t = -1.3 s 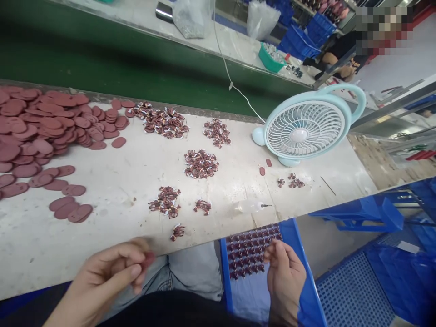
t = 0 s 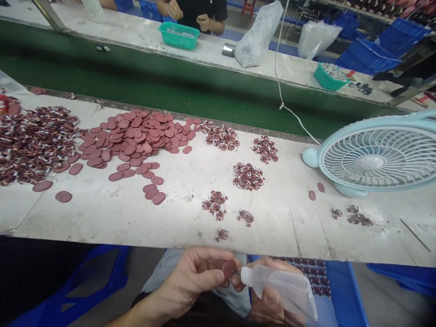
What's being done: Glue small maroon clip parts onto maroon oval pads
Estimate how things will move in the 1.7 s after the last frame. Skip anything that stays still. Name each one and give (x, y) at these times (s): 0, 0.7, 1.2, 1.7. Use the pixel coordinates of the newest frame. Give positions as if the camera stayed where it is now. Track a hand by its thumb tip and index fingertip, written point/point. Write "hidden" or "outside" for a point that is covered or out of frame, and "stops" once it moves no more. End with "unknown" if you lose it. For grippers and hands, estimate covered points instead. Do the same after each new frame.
translucent glue bottle: hidden hidden (280, 232) (294, 231)
maroon oval pad: (229, 269) (228, 265) (218, 262) (206, 255)
left hand: (225, 276)/(233, 258) (225, 271)/(232, 256) (217, 265)/(223, 251) (204, 256)/(211, 244)

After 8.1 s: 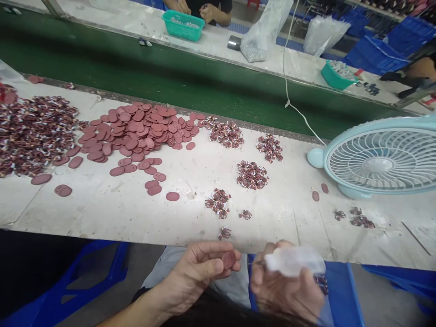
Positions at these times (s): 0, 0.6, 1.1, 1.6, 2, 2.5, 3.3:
translucent glue bottle: (293, 262) (284, 229) stops
maroon oval pad: (228, 260) (200, 243) (213, 255) (225, 260) (225, 258) (224, 256) (227, 254)
small maroon clip part: (225, 233) (224, 234) (245, 255) (232, 259) (232, 259) (232, 259) (233, 255)
left hand: (227, 262)/(231, 248) (196, 245)/(203, 233) (212, 261)/(216, 242) (224, 272)/(225, 248) (225, 269)/(219, 265) (226, 268)/(222, 267) (225, 264)/(221, 264)
right hand: (301, 252)/(283, 238) (237, 246)/(227, 231) (241, 255)/(240, 244) (230, 270)/(226, 257) (231, 270)/(226, 260) (231, 269)/(227, 263) (232, 265)/(226, 259)

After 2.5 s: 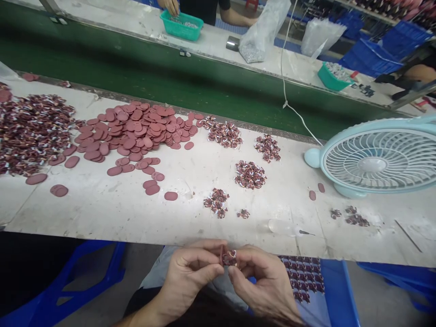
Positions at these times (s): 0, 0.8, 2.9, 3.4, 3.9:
maroon oval pad: (223, 255) (225, 253) (307, 312) (302, 309) hidden
maroon oval pad: (171, 195) (171, 195) hidden hidden (190, 242)
small maroon clip part: (230, 258) (231, 253) (309, 312) (304, 309) hidden
right hand: (229, 268)/(225, 262) (231, 263)/(224, 258) (306, 311)/(306, 310) (305, 308)/(306, 307) (328, 275)/(296, 267)

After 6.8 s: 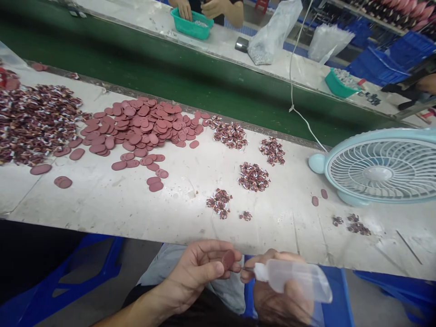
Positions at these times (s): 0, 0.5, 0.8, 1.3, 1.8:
maroon oval pad: (228, 260) (218, 246) (217, 249) (228, 256) (231, 262)
small maroon clip part: (245, 215) (245, 215) (243, 217) (244, 268) (239, 263)
left hand: (226, 266)/(231, 247) (216, 253)/(221, 236) (216, 252)/(220, 238) (227, 265)/(230, 247) (231, 269)/(230, 273)

